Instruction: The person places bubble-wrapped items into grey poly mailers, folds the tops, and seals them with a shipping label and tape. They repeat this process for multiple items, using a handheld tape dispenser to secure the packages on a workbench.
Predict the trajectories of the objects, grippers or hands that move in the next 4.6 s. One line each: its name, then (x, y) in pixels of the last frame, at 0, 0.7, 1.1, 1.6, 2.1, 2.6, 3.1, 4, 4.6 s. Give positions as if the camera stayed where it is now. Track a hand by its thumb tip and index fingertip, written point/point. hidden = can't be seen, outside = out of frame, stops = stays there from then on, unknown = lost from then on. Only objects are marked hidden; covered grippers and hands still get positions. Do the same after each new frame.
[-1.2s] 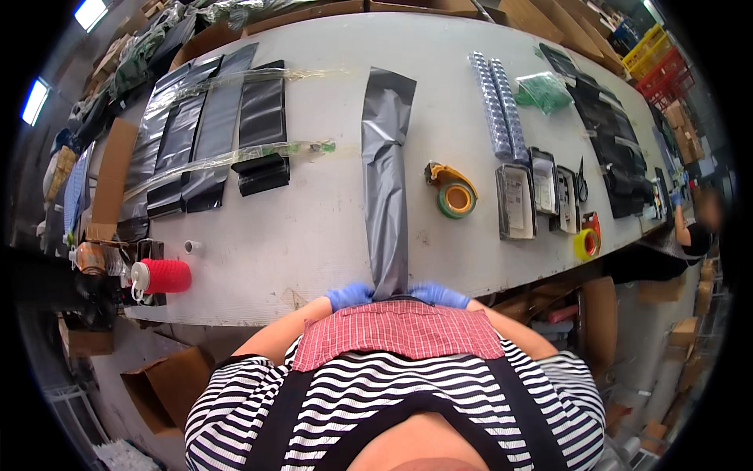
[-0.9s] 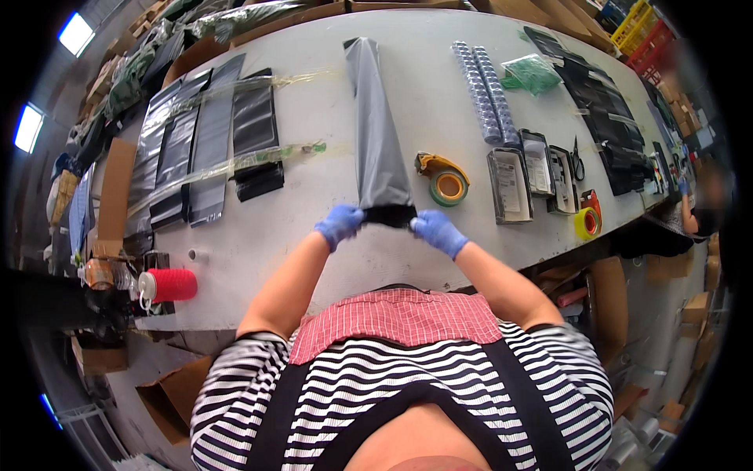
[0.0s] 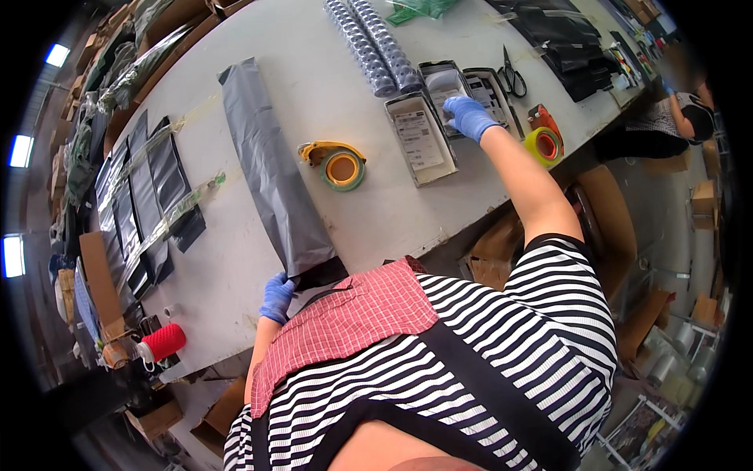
grey poly mailer with item inside: (273, 177) (288, 190) (291, 195) (287, 203) (288, 203) (284, 189) (282, 191) (261, 190) (270, 194)
small white paper slip: (448, 104) (360, 223) (330, 263) hidden hidden hidden hidden hidden hidden
left hand: (297, 276)/(298, 276) (309, 278)/(310, 275) (314, 277)/(314, 274) (301, 258)/(308, 262) (299, 262)/(307, 267) (276, 210)/(292, 190) (272, 214)/(287, 198) (282, 211)/(269, 186) (284, 218)/(257, 205)
right hand: (454, 121)/(447, 109) (367, 227)/(362, 225) (332, 252)/(329, 252) (323, 272)/(321, 266) (351, 295)/(352, 289) (380, 254)/(379, 247) (327, 228)/(320, 226) (280, 204)/(282, 183) (378, 283)/(368, 263)

